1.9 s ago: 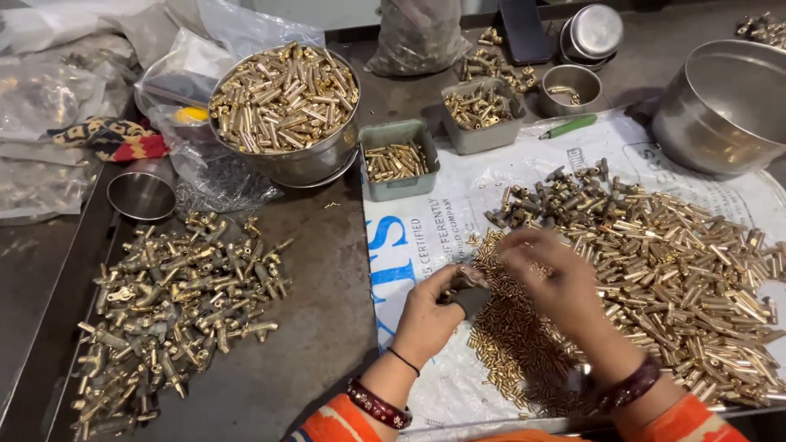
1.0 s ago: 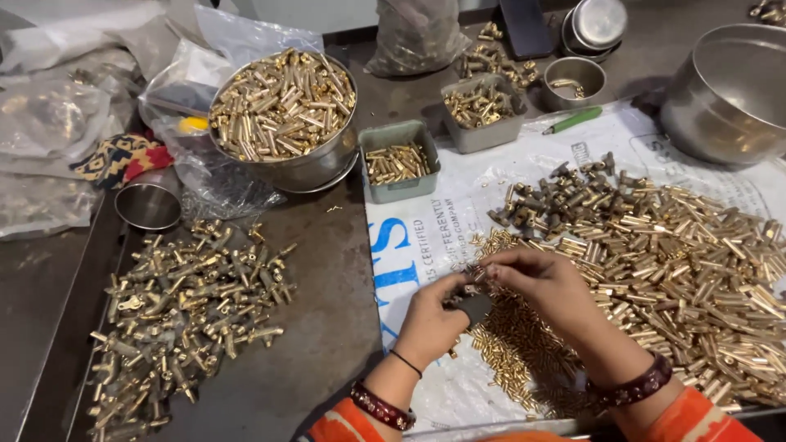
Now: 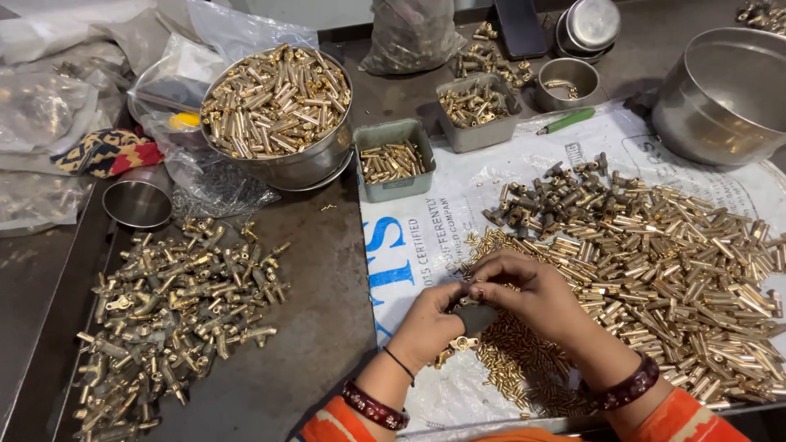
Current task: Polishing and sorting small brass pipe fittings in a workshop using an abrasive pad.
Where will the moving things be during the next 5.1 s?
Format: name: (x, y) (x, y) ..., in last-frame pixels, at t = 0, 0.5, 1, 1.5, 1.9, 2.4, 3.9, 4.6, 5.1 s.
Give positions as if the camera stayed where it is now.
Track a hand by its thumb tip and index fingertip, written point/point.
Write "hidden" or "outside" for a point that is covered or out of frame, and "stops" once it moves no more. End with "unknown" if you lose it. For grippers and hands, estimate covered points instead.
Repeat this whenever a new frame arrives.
handful of brass fittings: (462, 324) (434, 303) (440, 306) (442, 319) hidden hidden hidden hidden hidden
handful of brass fittings: hidden hidden hidden hidden hidden (476, 266) (485, 310) (462, 290) (477, 298)
small brass tube: hidden hidden hidden hidden hidden hidden hidden (522, 236) (487, 278)
left hand: (472, 316)/(485, 301) (424, 252)/(442, 273) (429, 253)/(452, 278) (441, 268)/(458, 270) (239, 255)/(235, 260) (472, 294)/(456, 240) (494, 328)/(499, 299) (466, 306)/(479, 281) (481, 319)/(486, 294)
right hand: (480, 294)/(477, 288) (468, 254)/(461, 244) (462, 272)/(452, 260) (459, 294)/(461, 285) (546, 229)/(550, 216) (516, 250)/(510, 234) (508, 309)/(506, 300) (533, 248)/(534, 235) (502, 275)/(493, 263)

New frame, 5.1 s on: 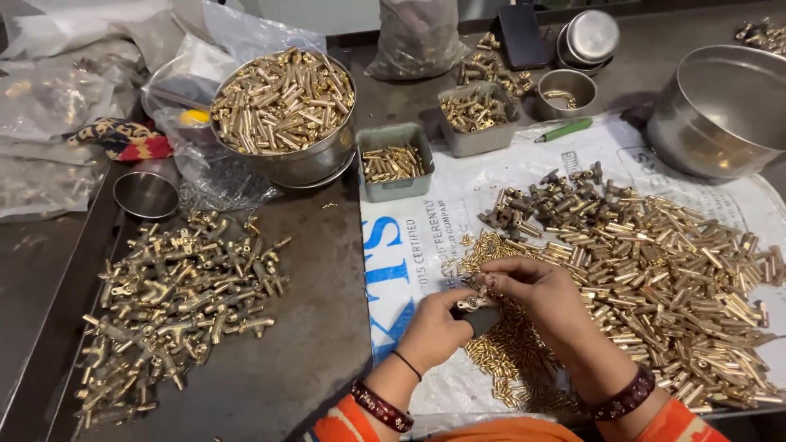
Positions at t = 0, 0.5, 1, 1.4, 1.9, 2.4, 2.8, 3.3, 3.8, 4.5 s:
handful of brass fittings: (470, 302) (473, 301) (464, 327) (460, 320) (455, 312) (450, 303) (452, 316) (467, 316) (452, 295) (447, 285)
left hand: (473, 323)/(479, 298) (475, 325)/(485, 301) (470, 297)/(483, 314) (503, 339)/(506, 349) (494, 325)/(497, 350) (441, 265)/(459, 301) (447, 270)/(456, 301) (461, 286)/(475, 307) (464, 300)/(468, 280) (455, 302)/(467, 270)
right hand: (494, 280)/(487, 268) (497, 280)/(491, 266) (478, 309)/(466, 262) (470, 260)/(459, 248) (446, 262)/(448, 254) (482, 290)/(474, 277) (466, 307)/(466, 295) (485, 289)/(486, 282) (516, 235)/(512, 232) (494, 309)/(495, 296)

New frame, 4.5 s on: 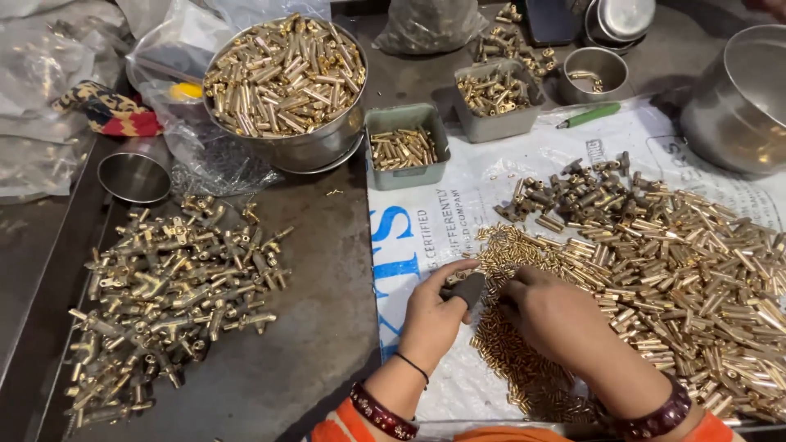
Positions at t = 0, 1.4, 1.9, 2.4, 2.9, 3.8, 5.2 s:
handful of brass fittings: (457, 282) (457, 287) (479, 300) (471, 323) (468, 320) (461, 316) (459, 277)
left hand: (465, 300)/(480, 267) (467, 301)/(481, 281) (496, 315)/(490, 298) (479, 288)/(492, 310) (447, 269)/(463, 282) (463, 279)/(477, 286) (472, 282)/(476, 263)
right hand: (507, 309)/(508, 295) (532, 238)/(538, 226) (500, 282)/(487, 275) (495, 300)/(478, 280) (473, 258)/(475, 249) (475, 295)/(480, 281) (518, 243)/(515, 212)

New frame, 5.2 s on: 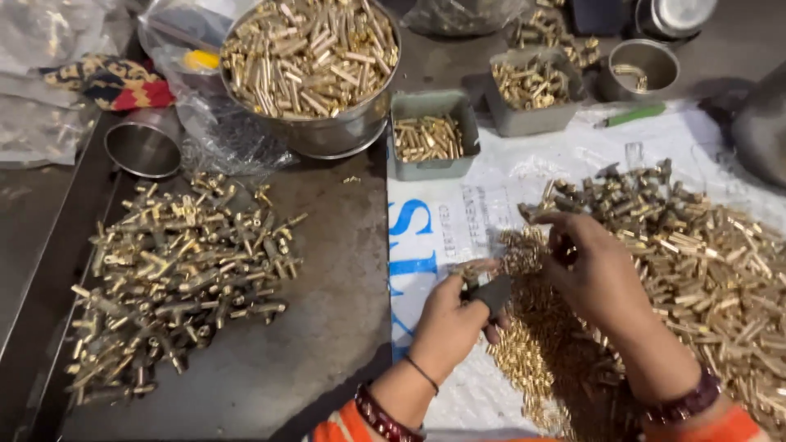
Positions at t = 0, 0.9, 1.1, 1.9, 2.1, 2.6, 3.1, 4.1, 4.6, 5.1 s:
handful of brass fittings: (473, 285) (480, 302) (474, 294) (462, 291) (479, 296) (488, 307) (482, 332) (458, 316) (468, 317) (459, 293)
small brass tube: hidden hidden hidden (568, 229) (533, 266) (507, 292) hidden hidden hidden hidden
left hand: (487, 292)/(492, 271) (492, 320)/(494, 289) (481, 308)/(484, 285) (470, 305)/(483, 284) (479, 313)/(487, 287) (507, 324)/(506, 306) (492, 296)/(504, 318) (462, 262)/(471, 298) (468, 282)/(484, 291) (485, 294)/(483, 256)
right hand: (538, 253)/(538, 220) (508, 299)/(507, 283) (497, 299)/(494, 284) (576, 240)/(577, 230) (527, 276)/(517, 264) (530, 288)/(519, 254) (520, 302)/(502, 247) (481, 307)/(485, 296) (511, 252)/(511, 244) (526, 223)/(515, 215)

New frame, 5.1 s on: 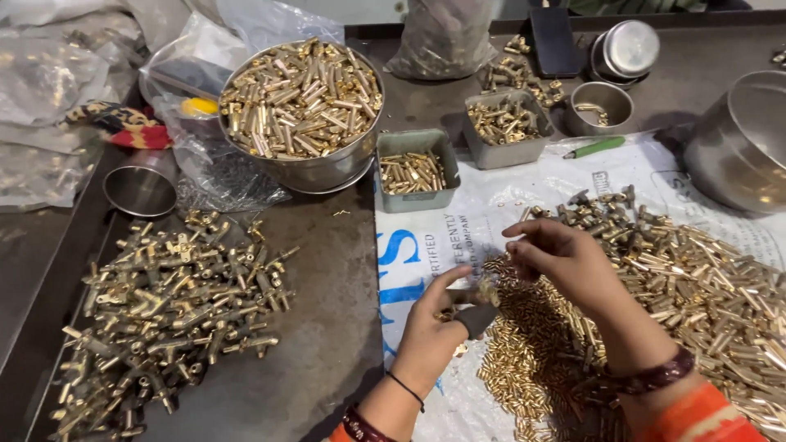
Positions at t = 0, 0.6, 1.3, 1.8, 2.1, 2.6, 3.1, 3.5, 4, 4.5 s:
handful of brass fittings: (457, 312) (467, 311) (464, 318) (473, 321) (477, 328) (472, 331) (435, 320) (439, 319) (455, 332) (457, 341)
left hand: (481, 312)/(478, 277) (487, 324)/(482, 297) (479, 323)/(484, 316) (493, 337)/(487, 321) (497, 343)/(490, 320) (495, 339)/(501, 331) (432, 271)/(452, 289) (431, 273)/(455, 295) (449, 291)/(469, 306) (460, 296)/(477, 293)
right hand: (516, 245)/(506, 239) (508, 302)/(501, 291) (555, 255)/(559, 250) (509, 305)/(495, 296) (513, 309)/(498, 302) (509, 316)/(495, 309) (525, 279)/(518, 268) (475, 304)/(472, 295) (484, 317)/(480, 305) (486, 329)/(488, 318)

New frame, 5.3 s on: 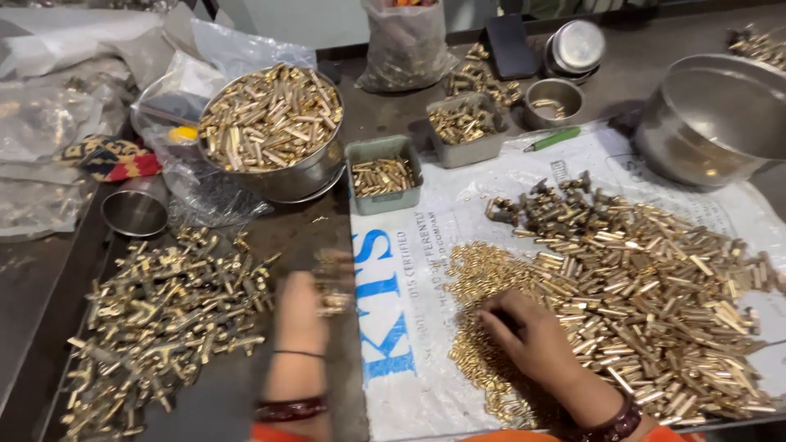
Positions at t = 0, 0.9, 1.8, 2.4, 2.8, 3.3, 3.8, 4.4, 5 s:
handful of brass fittings: hidden hidden (429, 305) (429, 308) (440, 308) (448, 316) (414, 310) (416, 312) (432, 325)
small brass tube: hidden hidden hidden hidden (456, 283) (453, 303) hidden hidden hidden
left hand: (311, 266)/(345, 258) (427, 311)/(445, 300) (437, 319)/(445, 295) (443, 317)/(451, 306) (446, 326)/(449, 304) (458, 337)/(457, 333) (412, 282)/(428, 289) (407, 273)/(427, 307) (423, 297)/(440, 308)
right hand: (484, 319)/(489, 311) (545, 234)/(558, 222) (438, 292)/(434, 284) (506, 242)/(508, 227) (466, 283)/(457, 263) (465, 302)/(454, 290) (464, 252)/(458, 241) (445, 264)/(445, 258) (442, 315)/(440, 303)

